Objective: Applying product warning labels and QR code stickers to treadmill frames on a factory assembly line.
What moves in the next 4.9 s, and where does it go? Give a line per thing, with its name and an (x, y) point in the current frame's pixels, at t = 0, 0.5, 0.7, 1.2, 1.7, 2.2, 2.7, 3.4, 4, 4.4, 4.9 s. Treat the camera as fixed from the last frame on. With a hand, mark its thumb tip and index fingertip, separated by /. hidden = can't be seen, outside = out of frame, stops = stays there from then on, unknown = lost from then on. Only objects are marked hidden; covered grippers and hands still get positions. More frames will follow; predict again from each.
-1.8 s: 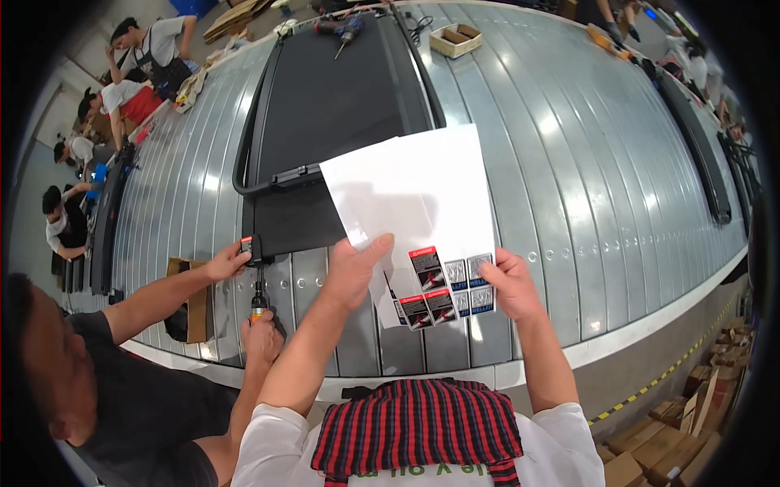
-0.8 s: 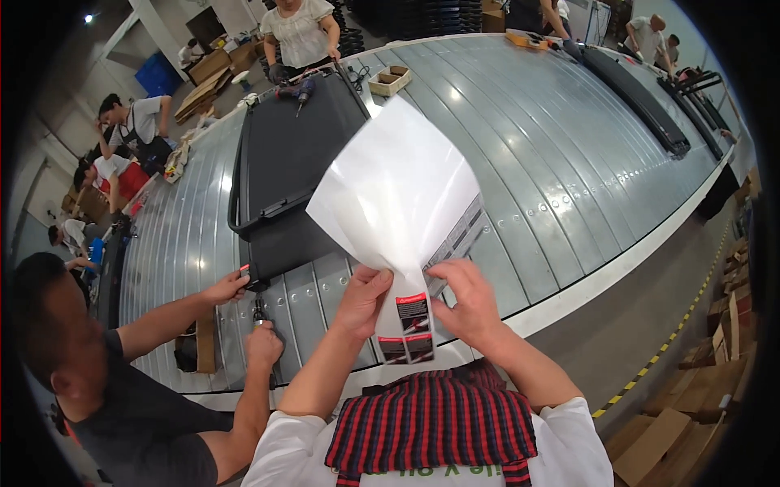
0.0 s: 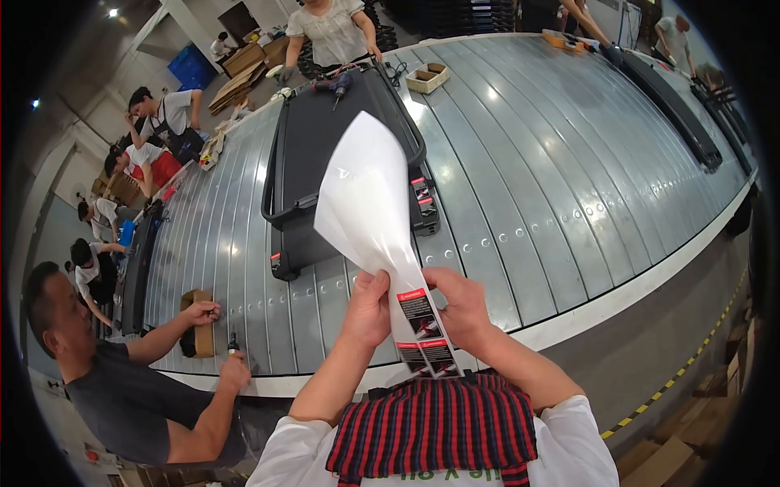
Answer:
white sticker backing sheets: (380, 231) (377, 248) (377, 265) (375, 258) (420, 277) (408, 279) (405, 280) (409, 300) (390, 315) (361, 331) (354, 349)
blue QR code sticker: hidden hidden hidden (459, 282) (402, 304) (399, 317) (483, 224) hidden hidden (411, 274) (395, 280)
left hand: (377, 272)/(387, 254) (399, 290)/(405, 279) (401, 300)/(408, 288) (371, 293)/(368, 282) (414, 295)/(407, 290) (405, 305)/(396, 297) (377, 307)/(377, 294) (385, 312)/(381, 304) (362, 336)/(367, 332) (330, 341)/(334, 335) (329, 345)/(335, 341)
right hand: (416, 304)/(418, 279) (426, 307)/(428, 296) (434, 310)/(429, 304) (472, 278)/(466, 284) (407, 325)/(409, 316) (409, 313)/(403, 307) (472, 281)/(483, 238) (440, 305)/(442, 280) (411, 327)/(413, 303) (410, 301)/(414, 283) (397, 281)/(400, 284)

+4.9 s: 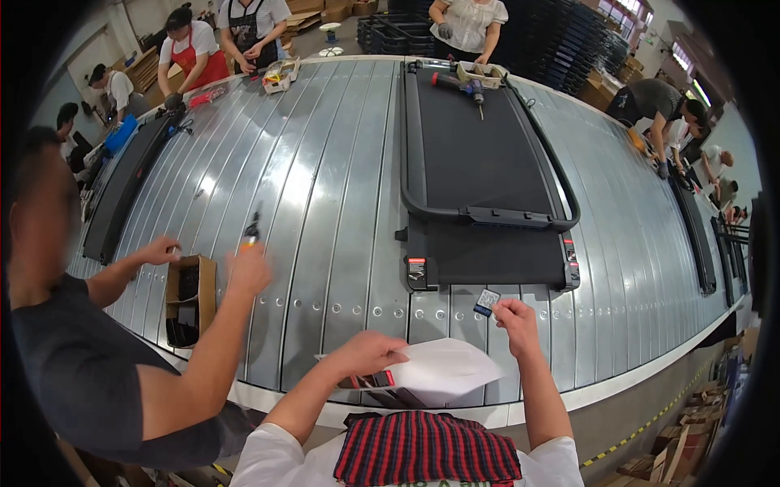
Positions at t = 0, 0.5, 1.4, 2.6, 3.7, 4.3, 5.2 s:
white sticker backing sheets: (433, 369) (404, 329) (401, 323) (381, 369) (365, 386) (262, 336) (193, 370)
blue QR code sticker: (486, 302) (422, 255) (418, 259) (419, 247) (420, 279) stops
black U-shaped treadmill handlebar: (506, 218) (506, 218) (506, 218) (506, 218) (505, 309) (492, 353) (492, 353)
left hand: (403, 359)/(406, 354) (391, 315)/(392, 315) (393, 308)/(395, 306) (359, 360)/(365, 356) (310, 406)/(314, 390) (253, 364)/(257, 351) (204, 390)/(218, 378)
right hand: (495, 305)/(495, 308) (431, 264)/(434, 269) (429, 268)/(430, 273) (415, 285)/(420, 263) (470, 317)/(471, 303) (369, 350)/(365, 329) (223, 393)/(225, 383)

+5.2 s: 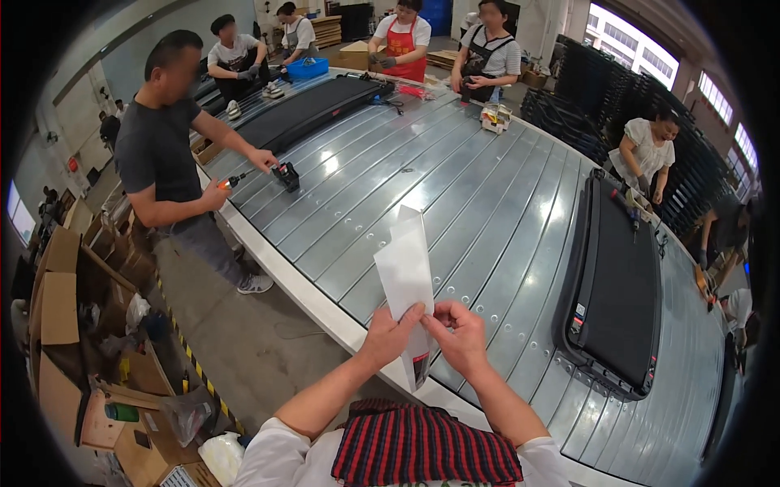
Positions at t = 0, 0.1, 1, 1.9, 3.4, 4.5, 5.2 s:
white sticker backing sheets: (408, 286) (413, 284) (415, 279) (435, 293) (362, 282) (305, 241) (313, 238)
red and black warning label: hidden hidden (454, 316) hidden (393, 285) (366, 247) (377, 234)
left hand: (418, 305)/(421, 305) (423, 305)/(425, 307) (404, 300)/(405, 296) (411, 323)/(413, 315) (355, 283)/(358, 280) (294, 234)/(293, 237) (302, 235)/(297, 241)
right hand: (426, 318)/(432, 311) (433, 317)/(435, 312) (474, 307)/(469, 308) (413, 323)/(402, 315) (388, 288)/(396, 270) (352, 267)/(361, 253) (366, 247)/(380, 241)

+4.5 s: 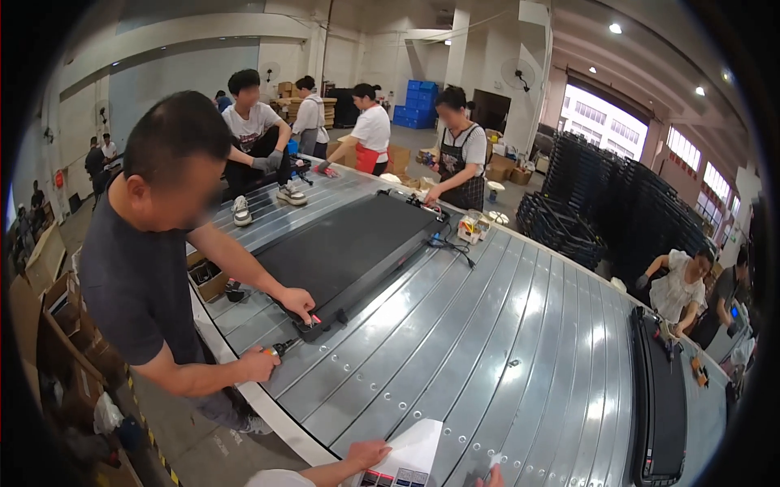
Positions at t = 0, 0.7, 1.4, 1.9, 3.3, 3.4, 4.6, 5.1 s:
white sticker backing sheets: (406, 457) (408, 447) (407, 446) (408, 443) (407, 448) (407, 448) (416, 481) (472, 475)
red and black warning label: (496, 461) (507, 447) (501, 448) (504, 447) (499, 452) (498, 452) (529, 470) (520, 483)
left hand: (391, 451)/(382, 448) (399, 449)/(382, 448) (398, 446)/(381, 446) (397, 448)/(378, 450) (399, 450)/(376, 451) (398, 450)/(375, 452) (400, 480)/(395, 473) (451, 468)/(449, 461)
right hand: (482, 484)/(492, 469) (499, 464)/(510, 452) (494, 465)/(499, 456) (495, 464)/(502, 455) (494, 467)/(502, 456) (495, 467)/(502, 457) (525, 480)/(527, 475) outside

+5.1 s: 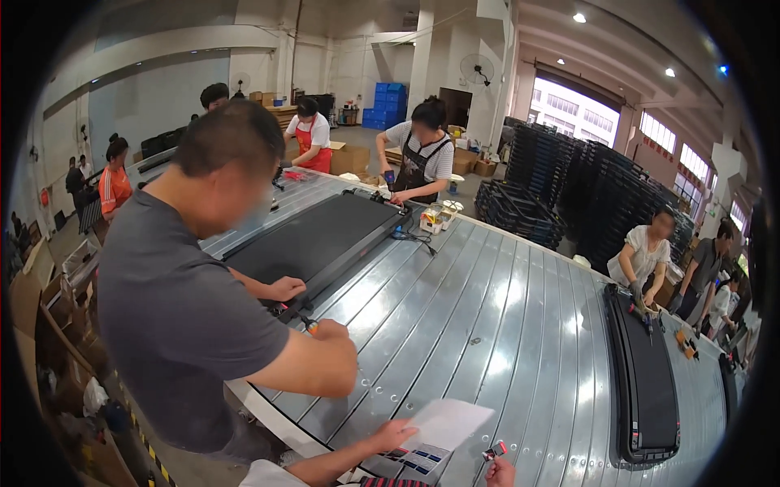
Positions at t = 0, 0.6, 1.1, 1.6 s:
white sticker backing sheets: (436, 438) (481, 468) (479, 481) (469, 486)
red and black warning label: (494, 450) (469, 420) (450, 435) (413, 411)
left hand: (415, 431)/(413, 426) (445, 459)/(450, 455) (442, 472)/(446, 465) (441, 479)/(447, 476)
right hand: (497, 459)/(496, 463) (474, 426)/(475, 428) (456, 440)/(456, 442) (421, 421)/(420, 421)

